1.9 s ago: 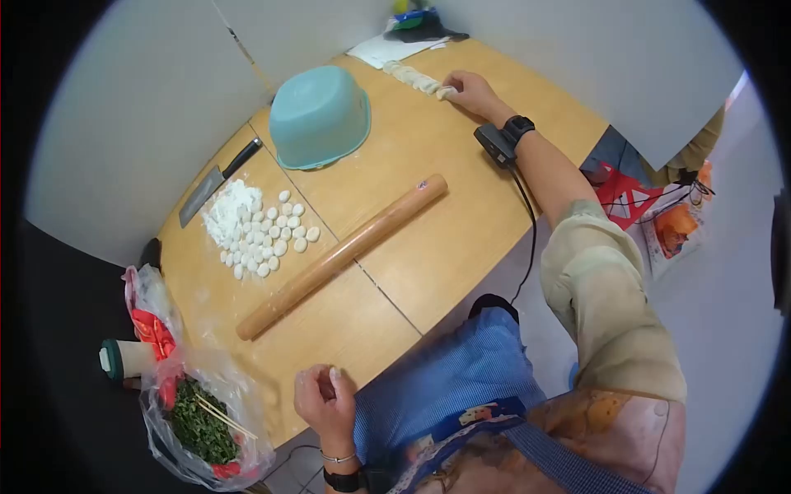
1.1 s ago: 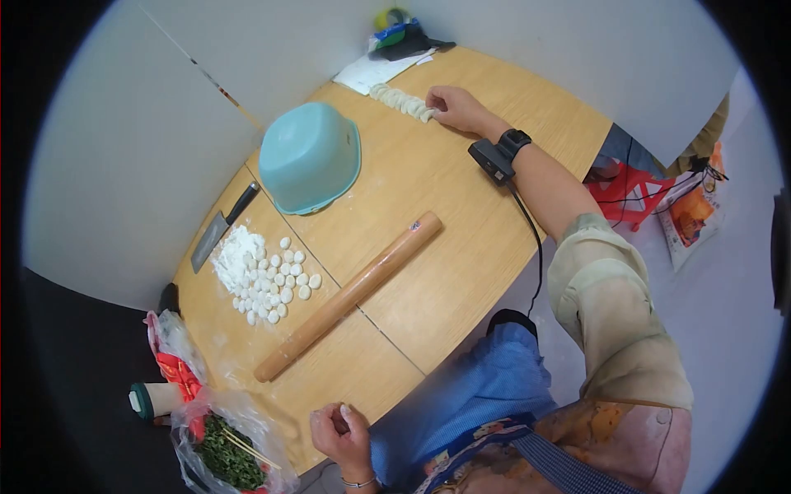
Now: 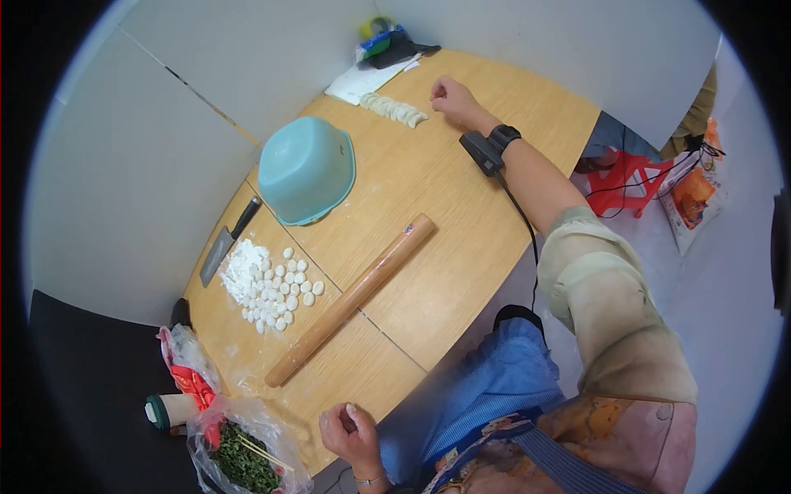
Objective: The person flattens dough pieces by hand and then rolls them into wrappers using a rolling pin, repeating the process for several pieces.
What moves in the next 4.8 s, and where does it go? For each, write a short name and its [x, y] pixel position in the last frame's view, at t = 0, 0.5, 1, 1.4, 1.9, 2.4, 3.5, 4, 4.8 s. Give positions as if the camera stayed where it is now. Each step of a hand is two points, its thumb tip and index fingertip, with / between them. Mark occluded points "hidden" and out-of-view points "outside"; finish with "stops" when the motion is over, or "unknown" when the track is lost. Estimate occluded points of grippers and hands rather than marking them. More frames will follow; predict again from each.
wooden rolling pin: [353, 299] [353, 299] [353, 299] [353, 299] [353, 299] [341, 303] [452, 228] stops
left hand: [349, 408]/[349, 411] [352, 405]/[351, 412] [359, 407]/[357, 421] [355, 411]/[350, 417] [353, 406]/[348, 412] [347, 406]/[343, 414] [360, 385]/[348, 387] [372, 351]/[341, 324] [376, 352]/[347, 323]
right hand: [425, 105]/[427, 99] [449, 127]/[452, 120] [469, 274]/[464, 268] [448, 331]/[442, 318] [341, 401]/[335, 392] [338, 332]/[328, 322] [433, 249]/[432, 241] stops

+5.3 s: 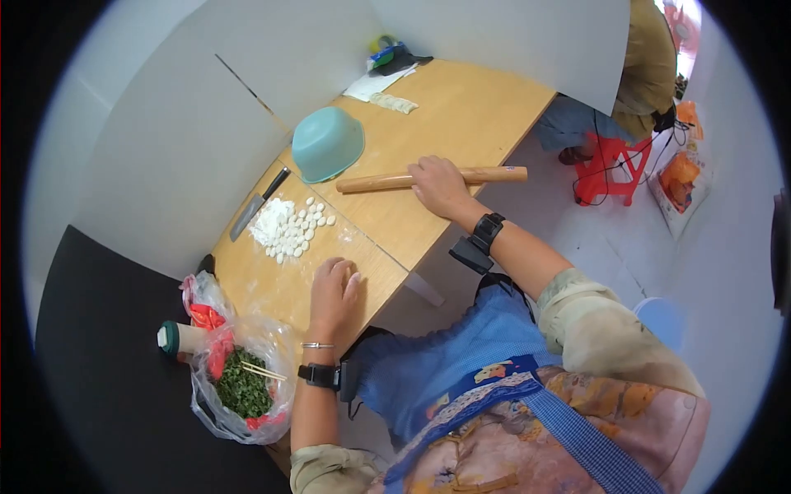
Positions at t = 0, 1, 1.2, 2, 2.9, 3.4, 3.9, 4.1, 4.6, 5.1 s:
wooden rolling pin: [433, 178] [419, 181] [419, 181] [385, 269] [383, 245] [393, 266] [387, 247] [388, 252] [398, 257] [387, 246]
small round dough piece: hidden [350, 301] [355, 284] [359, 278] [356, 276] [354, 275] [353, 274] [352, 274] [351, 281] [351, 281]
left hand: [357, 274]/[349, 259] [345, 299]/[346, 297] [354, 284]/[352, 282] [353, 279]/[352, 273] [346, 267]/[345, 272] [345, 273]/[343, 276] [341, 270]/[340, 279] [347, 274]/[343, 281] [349, 281]/[345, 282] [340, 269]/[336, 281]
right hand: [414, 184]/[414, 176] [398, 191]/[396, 176] [389, 190]/[387, 178] [378, 290]/[364, 278] [345, 257]/[350, 246] [371, 285]/[371, 268] [350, 255]/[355, 247] [351, 265]/[354, 251] [367, 285]/[372, 269] [346, 256]/[351, 247]

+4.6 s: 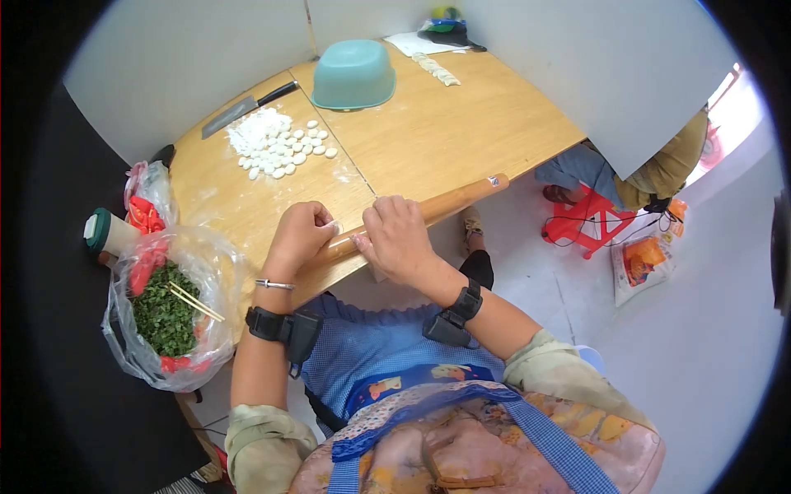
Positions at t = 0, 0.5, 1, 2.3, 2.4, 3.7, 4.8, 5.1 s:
wooden rolling pin: [402, 220] [387, 204] [399, 225] [392, 219] [392, 219] [381, 222] [383, 219] [374, 200]
left hand: [334, 226]/[327, 227] [328, 210]/[316, 221] [329, 222]/[325, 223] [331, 228]/[324, 225] [329, 224]/[322, 225] [322, 224]/[319, 226] [320, 223]/[314, 227] [319, 207]/[311, 223]
right hand: [358, 238]/[370, 222] [341, 198]/[349, 190] [353, 245]/[366, 226] [349, 240]/[360, 221] [350, 240]/[362, 223] [347, 242]/[357, 224] [343, 240]/[355, 221] [324, 208]/[338, 195]

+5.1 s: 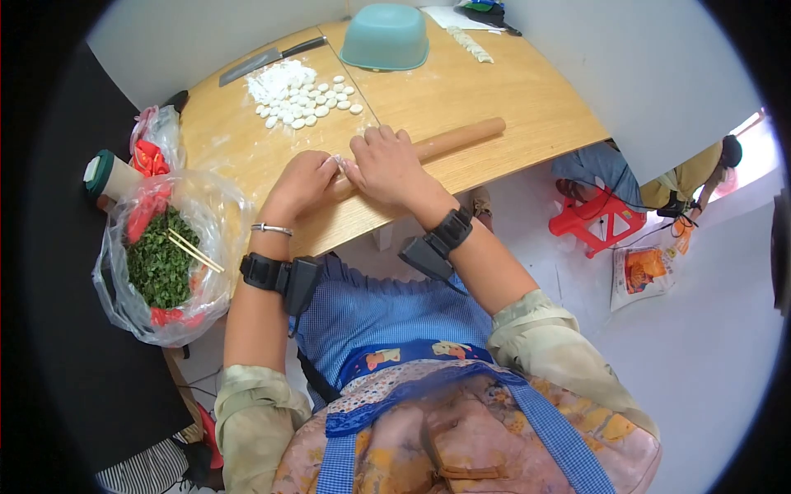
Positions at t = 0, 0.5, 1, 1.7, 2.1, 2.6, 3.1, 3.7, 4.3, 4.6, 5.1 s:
wooden rolling pin: [398, 161] [398, 189] [389, 157] [401, 186] [389, 161] [403, 186] [390, 158] [404, 186] [389, 161] [404, 182] [393, 163]
left hand: [338, 161]/[327, 177] [338, 175]/[333, 180] [333, 158]/[321, 179] [333, 179]/[331, 177] [333, 166]/[324, 181] [331, 182]/[325, 181] [325, 161]/[316, 181] [333, 180]/[331, 182] stops
right hand: [345, 163]/[360, 151] [366, 208]/[378, 188] [343, 154]/[356, 143] [363, 198]/[375, 182] [341, 144]/[346, 138] [359, 200]/[371, 173] [336, 146]/[342, 122] [364, 206]/[373, 175] [338, 158]/[344, 129] [365, 201]/[373, 165] [339, 166]/[355, 136]

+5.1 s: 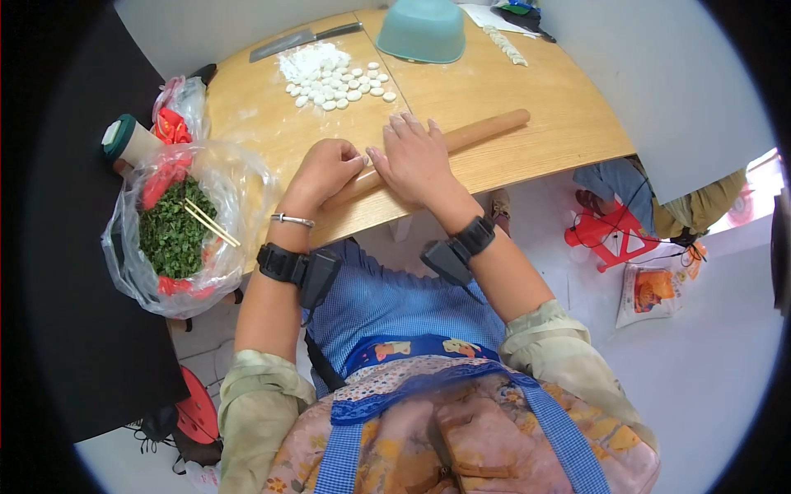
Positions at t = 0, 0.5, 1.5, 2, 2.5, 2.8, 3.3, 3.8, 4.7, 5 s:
wooden rolling pin: [424, 154] [433, 172] [431, 171] [414, 145] [431, 167] [427, 163] [426, 159] [427, 161] [432, 165] [420, 155]
small round dough piece: [365, 168] [367, 168] [364, 177] [364, 174] [363, 171] [359, 178] [356, 176] [359, 178] [362, 180] [352, 177]
right hand: [370, 151]/[388, 123] [396, 187]/[411, 153] [398, 183]/[409, 151] [361, 135]/[367, 118] [393, 184]/[404, 154] [380, 168]/[393, 143] [379, 164]/[389, 136] [380, 167]/[394, 140] [396, 182]/[408, 148] [372, 157]/[390, 136]

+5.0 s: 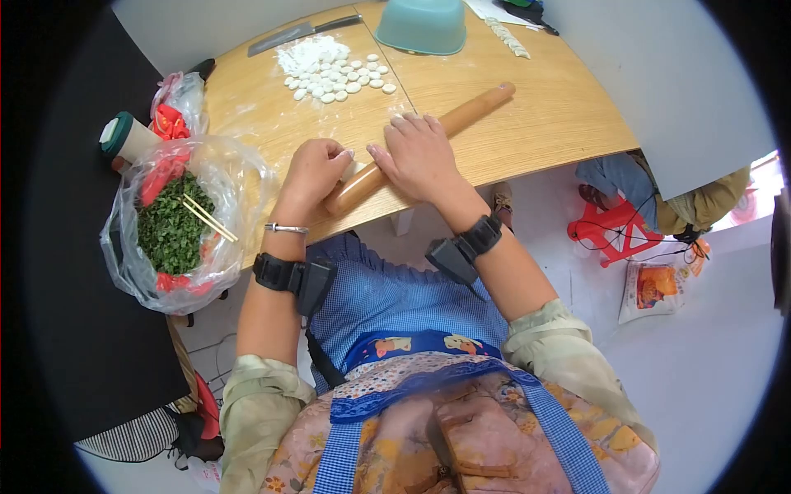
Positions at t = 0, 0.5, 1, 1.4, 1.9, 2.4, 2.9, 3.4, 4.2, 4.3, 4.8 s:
right hand: [371, 150]/[390, 128] [392, 170]/[404, 134] [375, 155]/[392, 128] [355, 136]/[370, 113] [401, 173]/[411, 137] [400, 172]/[411, 137] [361, 136]/[374, 119] [406, 175]/[417, 135] [376, 153]/[397, 125] [364, 142]/[384, 120] [385, 160]/[401, 121]

